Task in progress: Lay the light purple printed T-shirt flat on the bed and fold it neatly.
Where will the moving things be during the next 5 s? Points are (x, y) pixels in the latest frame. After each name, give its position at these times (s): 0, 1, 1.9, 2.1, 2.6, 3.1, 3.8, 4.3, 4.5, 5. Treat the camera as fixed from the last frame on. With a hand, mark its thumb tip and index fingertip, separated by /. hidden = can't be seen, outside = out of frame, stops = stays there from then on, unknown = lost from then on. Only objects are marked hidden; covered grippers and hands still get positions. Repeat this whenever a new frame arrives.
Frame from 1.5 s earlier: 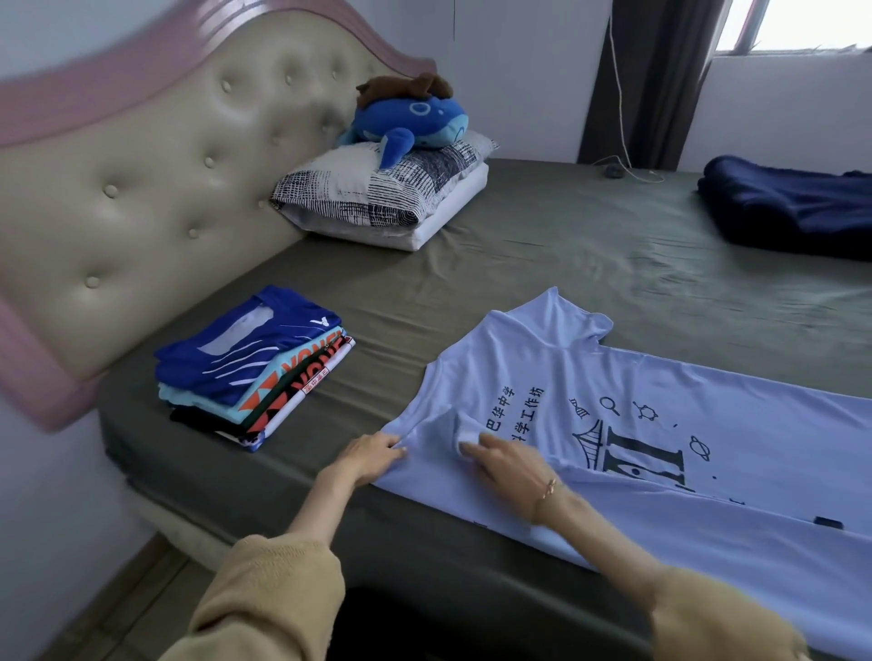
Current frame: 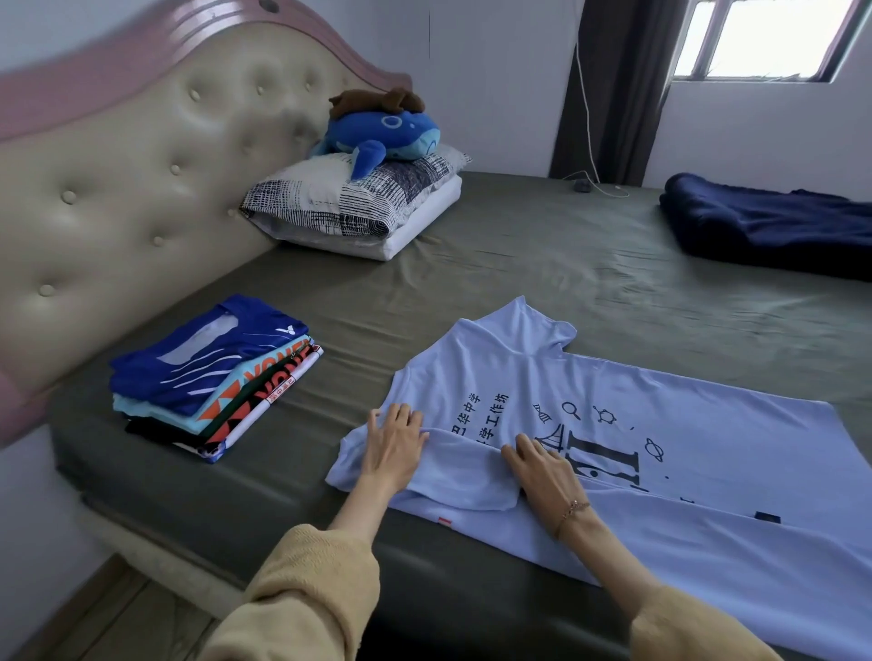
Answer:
light purple printed T-shirt: (606, 470) (623, 488) (608, 479) (612, 484) (602, 488) (592, 454) (604, 483) (619, 501) (616, 498) (593, 493)
left hand: (426, 421)/(418, 414) (522, 547)/(508, 460) (448, 509)/(499, 464) (454, 517)/(498, 472) (546, 429)/(552, 421) (555, 371)/(590, 344) (539, 391)/(544, 390) (541, 458)/(517, 434) (535, 447)/(528, 431) (644, 501)/(614, 487)
right hand: (536, 499)/(514, 462) (596, 574)/(586, 486) outside/(855, 581) outside (806, 519)/(785, 492) (767, 417)/(746, 369) outside/(838, 498) outside outside (861, 593)/(871, 580)

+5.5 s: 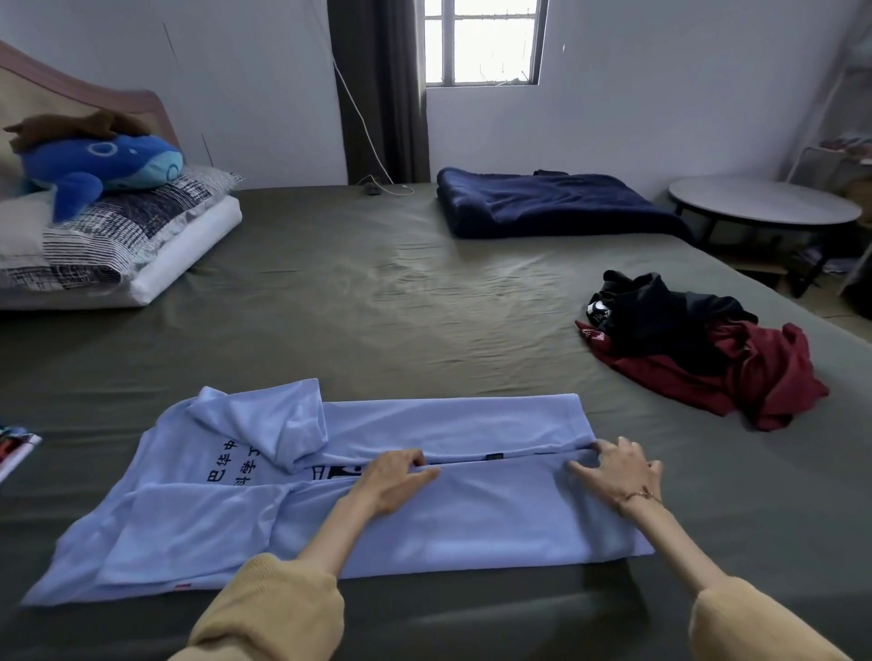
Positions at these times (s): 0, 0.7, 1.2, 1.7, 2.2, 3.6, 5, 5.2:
light purple printed T-shirt: (357, 487) (360, 489) (359, 486) (364, 489) (361, 489) (342, 480) (334, 488) (334, 491)
left hand: (435, 465)/(419, 476) (476, 463)/(465, 470) (515, 497)/(517, 475) (443, 477)/(454, 466) (319, 514)/(338, 481) (152, 445)/(185, 456) (167, 459)/(166, 470) (185, 459)/(181, 474)
right hand: (569, 455)/(581, 447) (594, 448)/(607, 462) (586, 466)/(592, 459) (547, 486)/(529, 459) (553, 455)/(539, 457) (202, 483)/(218, 490) (231, 434)/(257, 421) (268, 438)/(296, 415)

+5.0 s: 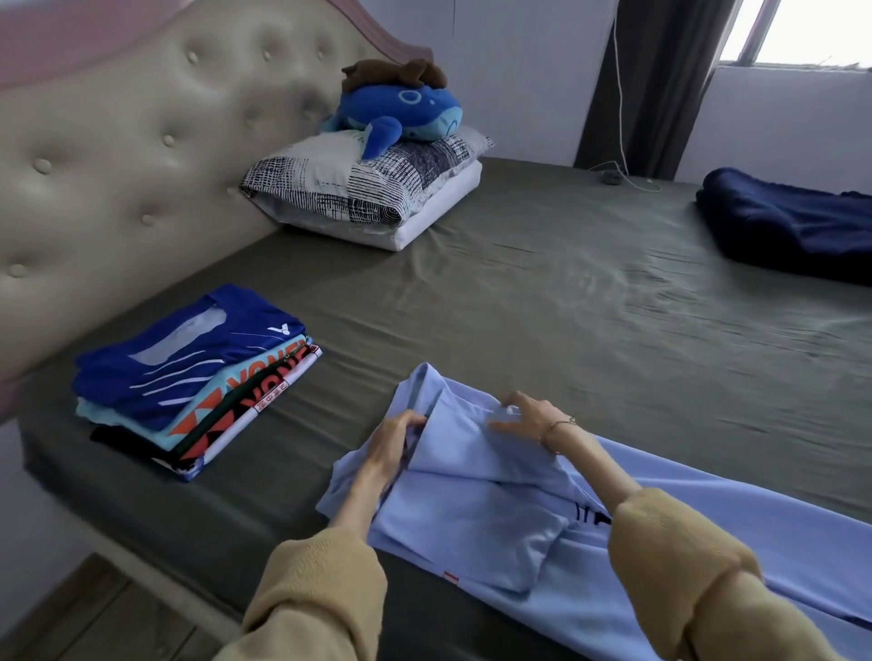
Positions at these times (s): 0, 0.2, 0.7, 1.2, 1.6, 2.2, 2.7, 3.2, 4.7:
light purple printed T-shirt: (593, 534) (590, 536) (593, 533) (612, 538) (619, 543) (630, 552) (640, 558) (635, 558) (560, 527)
left hand: (425, 421)/(429, 435) (444, 429)/(439, 444) (446, 435)/(439, 441) (425, 435)/(400, 429) (419, 425)/(421, 421) (494, 455)/(500, 420) (688, 523)/(646, 472) (740, 635)/(773, 610) (503, 459)/(510, 452)
right hand: (486, 419)/(503, 411) (517, 437)/(541, 419) (564, 452)/(571, 451) (544, 471)/(567, 449) (503, 468)/(515, 432) (556, 499)/(544, 435) (816, 577)/(862, 551) outside (637, 464)/(652, 461)

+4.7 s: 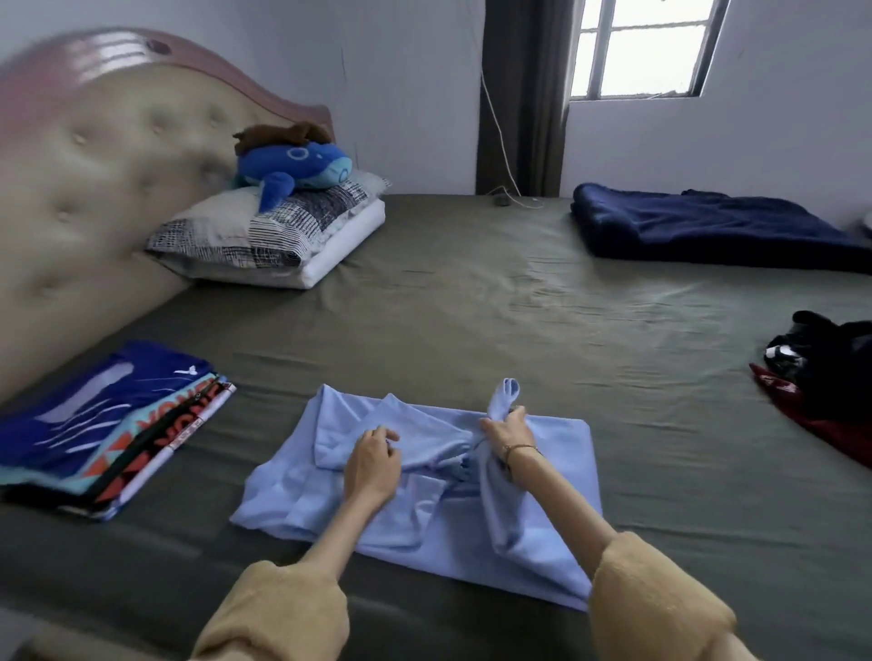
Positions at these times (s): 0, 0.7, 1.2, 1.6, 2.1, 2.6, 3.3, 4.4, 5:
light purple printed T-shirt: (436, 488) (400, 476) (391, 484) (399, 479) (428, 485) (525, 496) (460, 483) (460, 412) (478, 465)
left hand: (386, 443)/(394, 437) (296, 412)/(310, 427) (318, 425)/(313, 407) (395, 449)/(392, 449) (391, 468)/(381, 433) (467, 485)/(464, 443) (389, 444)/(406, 473) (422, 379)/(427, 373) (405, 488)/(420, 472)
right hand: (483, 421)/(499, 419) (298, 419)/(295, 432) (432, 426)/(445, 409) (468, 447)/(502, 458) (519, 452)/(539, 458) (629, 465)/(650, 480) (433, 432)/(443, 432) (489, 350)/(488, 343) (544, 533)/(510, 525)

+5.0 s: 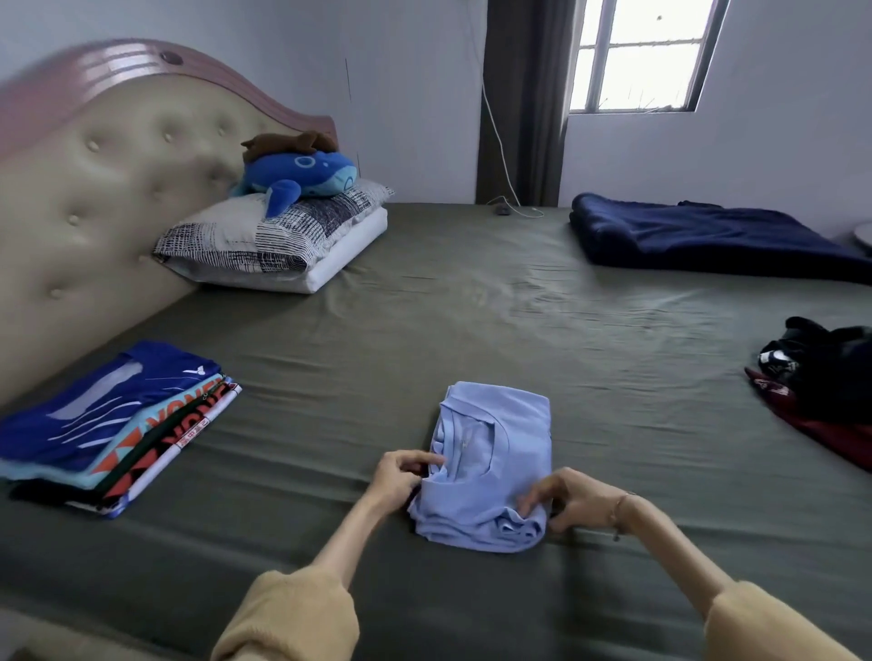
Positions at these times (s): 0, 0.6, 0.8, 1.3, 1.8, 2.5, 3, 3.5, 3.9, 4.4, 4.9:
light purple printed T-shirt: (488, 466) (486, 473) (453, 474) (241, 458) (214, 458) (201, 468) (227, 518) stops
folded royal blue jersey: (106, 403) (106, 403) (106, 403) (106, 403) (106, 403) (106, 403) (106, 397) (111, 392) (144, 405) (212, 435) (228, 448)
left hand: (417, 487)/(432, 472) (460, 496)/(454, 495) (416, 493)/(416, 488) (193, 481)/(196, 469) (159, 499)/(152, 504) (99, 489)/(81, 514) (53, 443)/(55, 463) (55, 427)/(46, 438) (115, 445)/(105, 451) (186, 475)/(177, 487) (178, 482)/(170, 492)
right hand: (556, 531)/(522, 523) (510, 453)/(507, 459) (487, 435)/(470, 447) (295, 423)/(293, 412) (271, 406)/(267, 412) (268, 387)/(270, 386) (180, 386)/(190, 386) (176, 365)/(175, 367) (196, 374)/(196, 369) (271, 417)/(257, 416) (284, 434)/(277, 425)

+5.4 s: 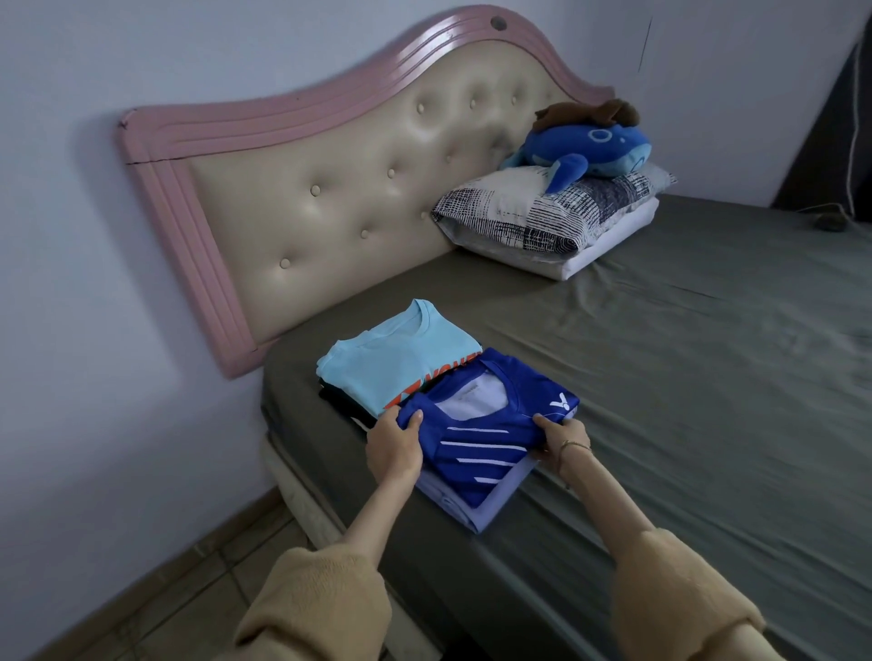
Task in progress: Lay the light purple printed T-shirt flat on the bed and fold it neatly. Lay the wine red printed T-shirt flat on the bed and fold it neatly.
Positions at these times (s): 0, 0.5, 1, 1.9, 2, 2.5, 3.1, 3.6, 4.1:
folded royal blue jersey: (486, 423) (493, 425) (593, 448) stops
left hand: (414, 409)/(410, 423) (430, 416)/(411, 406) (768, 481)/(767, 477) outside outside outside outside (837, 430)/outside outside
right hand: (529, 417)/(541, 425) (569, 419)/(565, 434) outside unknown

